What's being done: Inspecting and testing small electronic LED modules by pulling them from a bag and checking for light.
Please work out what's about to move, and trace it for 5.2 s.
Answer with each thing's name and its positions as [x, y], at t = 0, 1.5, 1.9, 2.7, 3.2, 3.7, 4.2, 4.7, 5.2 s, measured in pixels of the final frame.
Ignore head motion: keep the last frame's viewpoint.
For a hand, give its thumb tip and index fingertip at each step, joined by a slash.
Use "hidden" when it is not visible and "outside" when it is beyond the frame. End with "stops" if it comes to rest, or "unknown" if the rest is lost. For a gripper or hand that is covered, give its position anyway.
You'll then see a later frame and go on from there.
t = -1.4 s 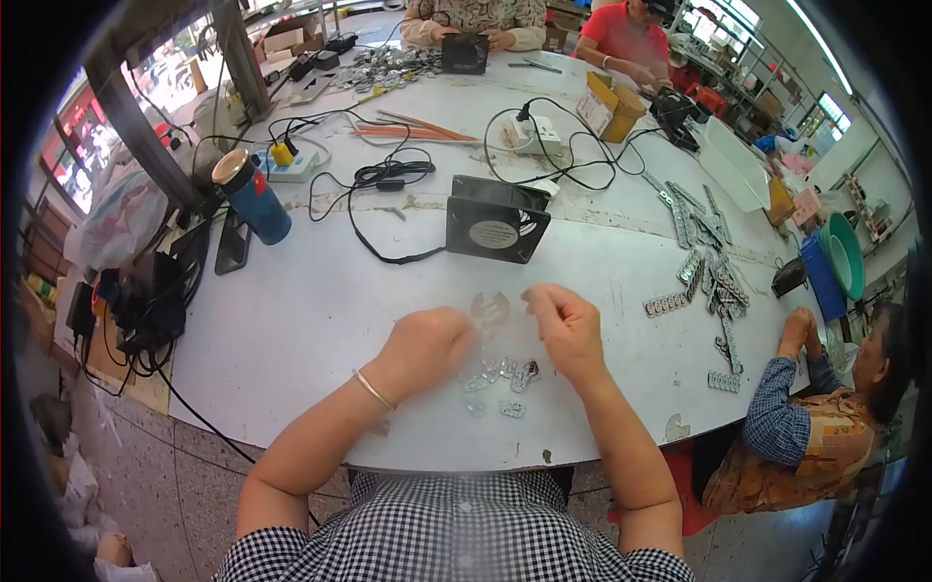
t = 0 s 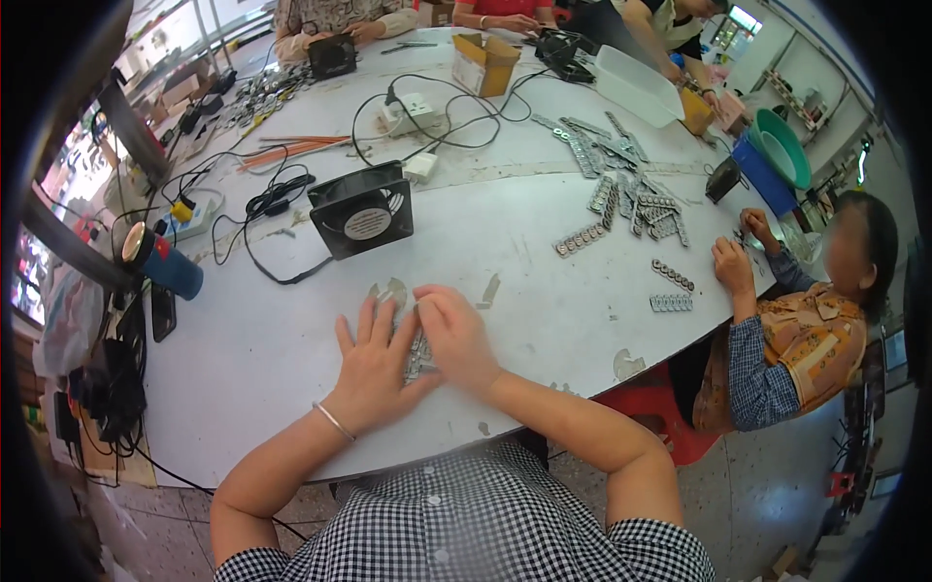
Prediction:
silver coin battery: hidden hidden hidden [443, 323] [420, 325] [421, 331] [411, 322] [405, 316] [404, 305]
strip of LED modules: [580, 240] [487, 280] [437, 311] [404, 329] [407, 339] [413, 333] [405, 327] [401, 326] hidden
pile of loose LED modules: [418, 356] [369, 370] stops
left hand: [435, 380]/[412, 314] [484, 307]/[478, 299] [440, 282]/[446, 291] [391, 351]/[403, 338] [398, 360]/[402, 356] [401, 352]/[395, 355] [398, 347]/[393, 350] [396, 346]/[388, 355] [366, 349]/[372, 347]
right hand: [434, 305]/[426, 310] [477, 386]/[475, 379] [490, 383]/[486, 377] [449, 323]/[439, 320] [425, 326]/[422, 326] [424, 332]/[427, 335] [411, 333]/[419, 341] [405, 325]/[403, 335] [405, 303]/[396, 317]

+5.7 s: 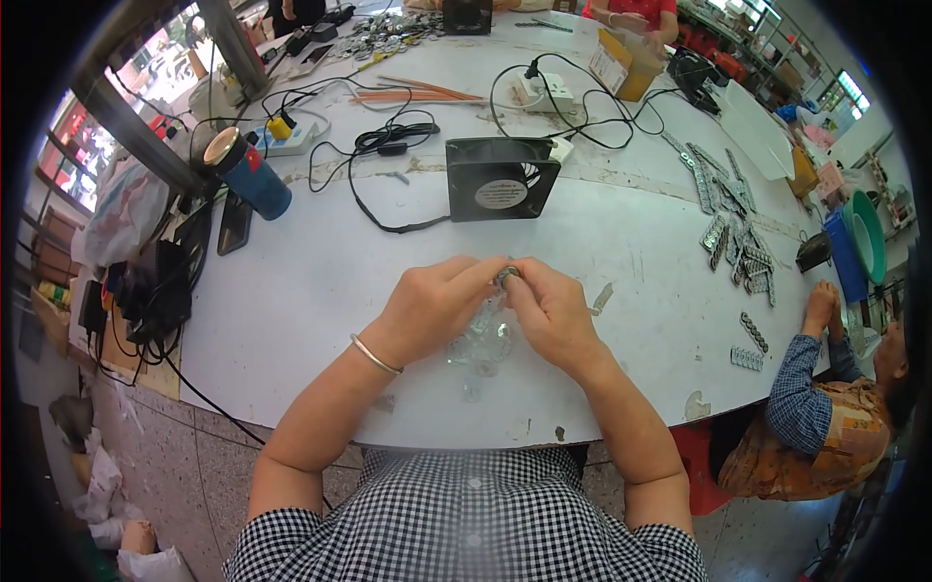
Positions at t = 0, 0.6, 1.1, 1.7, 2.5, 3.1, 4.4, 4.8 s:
silver coin battery: [511, 272] [514, 272] [511, 269] [504, 256] [533, 307] [511, 314] hidden hidden
small LED circuit board: [502, 278] [501, 281] [498, 280] [494, 267] [517, 316] hidden hidden hidden
left hand: [487, 291]/[501, 260] [478, 291]/[492, 263] [475, 288]/[487, 264] [473, 271]/[479, 251] [503, 319]/[509, 308] [499, 339]/[541, 248] [470, 351]/[468, 357] [469, 296]/[486, 266]
right hand: [513, 281]/[503, 276] [511, 280]/[501, 285] [509, 278]/[499, 285] [503, 262]/[494, 265] [539, 313]/[528, 310] [522, 321]/[511, 314] [502, 333]/[493, 343] [519, 296]/[508, 300]

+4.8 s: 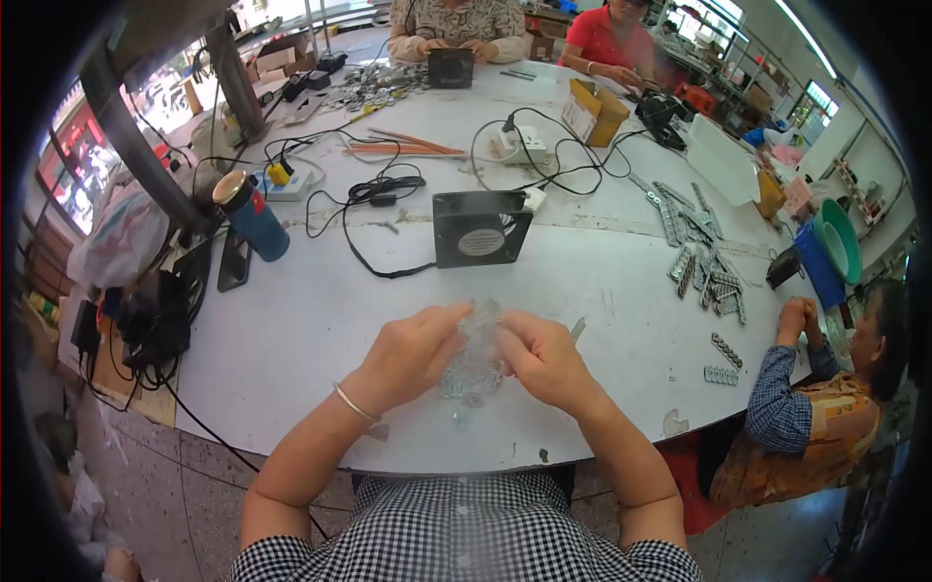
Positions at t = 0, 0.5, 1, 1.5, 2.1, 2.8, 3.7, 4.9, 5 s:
silver coin battery: hidden [482, 324] [484, 313] [479, 297] [463, 268] [478, 306] [484, 343] [491, 312] [490, 314]
small LED circuit board: [482, 323] [473, 326] [476, 321] [467, 303] [453, 276] [473, 309] hidden hidden hidden
left hand: [453, 336]/[467, 309] [451, 340]/[461, 317] [455, 327]/[464, 309] [447, 309]/[454, 294] [434, 284]/[439, 267] [456, 315]/[458, 300] [484, 374]/[514, 308] [463, 335]/[469, 316] [461, 335]/[467, 319]
right hand: [498, 334]/[487, 339] [488, 336]/[479, 333] [489, 322]/[483, 321] [479, 305]/[477, 304] [462, 275]/[464, 282] [491, 304]/[487, 313] [492, 359]/[490, 358] [490, 326]/[488, 333] [490, 325]/[489, 333]

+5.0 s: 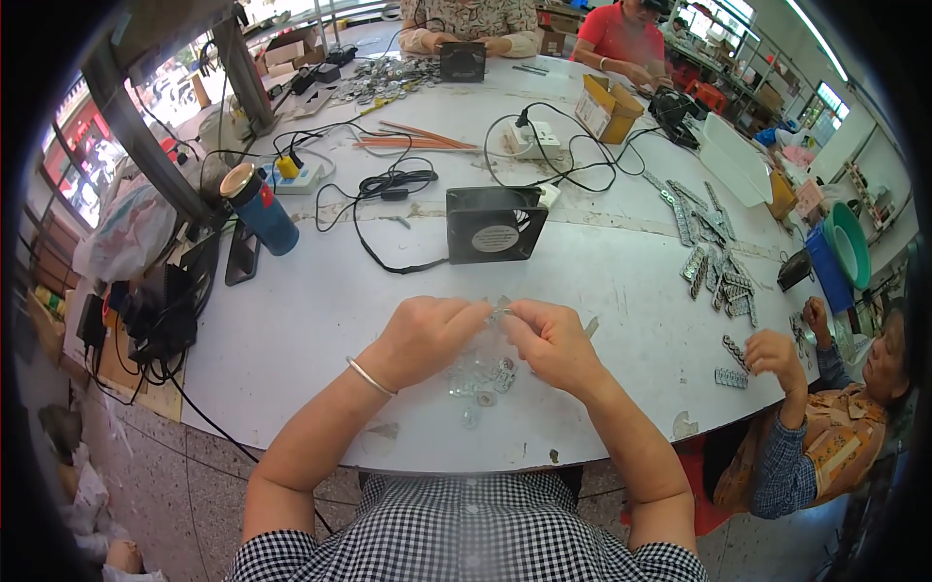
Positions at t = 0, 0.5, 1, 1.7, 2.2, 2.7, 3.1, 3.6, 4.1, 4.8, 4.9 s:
silver coin battery: [505, 308] [502, 300] [509, 311] [520, 329] [516, 334] [512, 339] [514, 310] [500, 306] [499, 306] [505, 299] [508, 300]
left hand: [475, 330]/[481, 313] [480, 314]/[480, 299] [487, 327]/[486, 309] [500, 362]/[537, 283] [492, 375]/[532, 297] [487, 361]/[479, 363] [462, 322]/[479, 315] [472, 325]/[480, 300] [469, 323]/[477, 304] [479, 321]/[482, 306] [484, 327]/[486, 312]
right hand: [504, 320]/[503, 328] [504, 305]/[500, 308] [514, 318]/[505, 324] [526, 343]/[516, 342] [509, 363]/[505, 365] [515, 343]/[509, 356] [516, 315]/[510, 325] [500, 314]/[498, 317] [501, 314]/[497, 314] [505, 304]/[495, 310] [507, 306]/[496, 310]

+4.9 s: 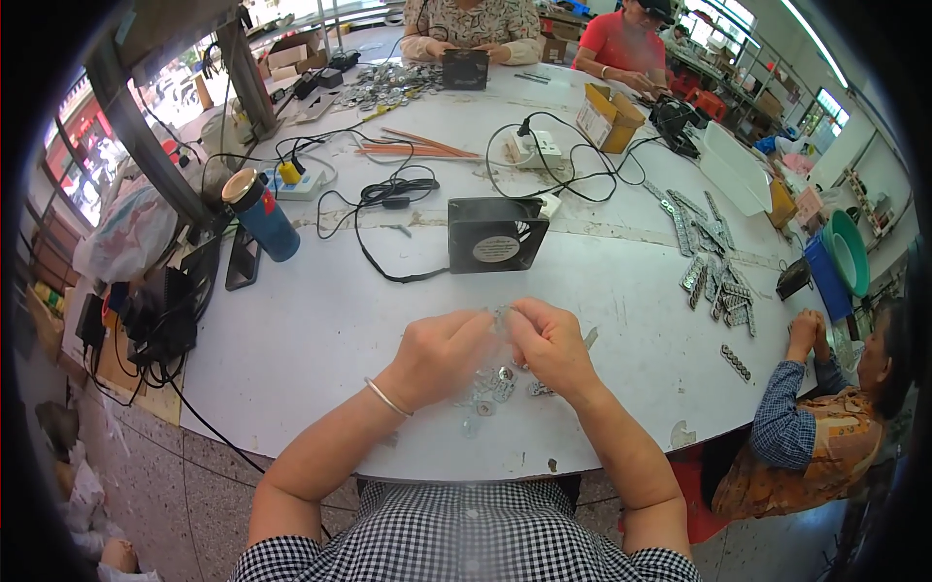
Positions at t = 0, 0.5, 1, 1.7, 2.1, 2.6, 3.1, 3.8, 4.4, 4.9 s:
silver coin battery: [508, 310] [556, 325] [507, 334] [494, 335] [505, 334] [502, 353] [508, 319] [497, 322] [502, 310] [535, 334]
small LED circuit board: hidden hidden hidden hidden [497, 332] [492, 353] [496, 328] [492, 332] [495, 320] [521, 343]
left hand: [484, 337]/[487, 322] [496, 359]/[508, 340] [473, 361]/[515, 303] [472, 358]/[500, 288] [487, 346]/[494, 334] [479, 364]/[473, 377] [471, 333]/[474, 316] [469, 336]/[477, 323] [474, 335]/[482, 316] [502, 351]/[507, 340]
right hand: [507, 316]/[496, 320] [558, 328]/[549, 322] [511, 344]/[503, 343] [496, 349]/[491, 343] [512, 341]/[503, 340] [500, 354]/[487, 363] [506, 329]/[502, 336] [499, 330]/[495, 331] [502, 315]/[496, 322] [538, 338]/[533, 334]

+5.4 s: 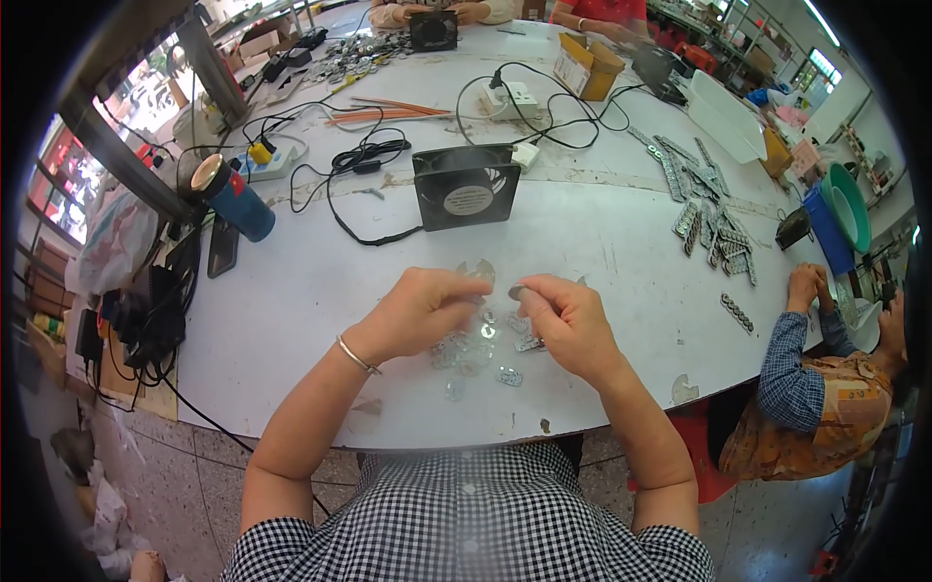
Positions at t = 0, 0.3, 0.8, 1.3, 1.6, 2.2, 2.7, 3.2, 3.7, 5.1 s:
silver coin battery: [517, 292] [483, 297] [478, 294] [493, 280] [484, 284] [490, 267] [488, 267] [488, 300] hidden hidden
strip of LED modules: [737, 313] [737, 313] [737, 313] [737, 313] [737, 313] [737, 313] [737, 313] [737, 313] [737, 313] [632, 312]
pile of loose LED modules: [466, 349] [466, 349] [466, 349] [466, 349] [466, 349] [466, 349] [466, 349] [466, 349] [480, 340] [483, 288]
left hand: [465, 311]/[483, 293] [454, 319]/[488, 272] [462, 305]/[484, 267] [464, 301]/[474, 277] [457, 300]/[470, 282] [458, 287]/[463, 273] [464, 296]/[464, 278] [471, 314]/[469, 297] [485, 388]/[478, 300] [515, 381]/[520, 315]
right hand: [526, 297]/[514, 291] [490, 307]/[483, 305] [487, 304]/[482, 301] [494, 286]/[490, 295] [490, 287]/[485, 293] [491, 270]/[482, 279] [489, 269]/[481, 278] [497, 304]/[494, 304] [515, 380]/[514, 374] [628, 324]/[632, 325]

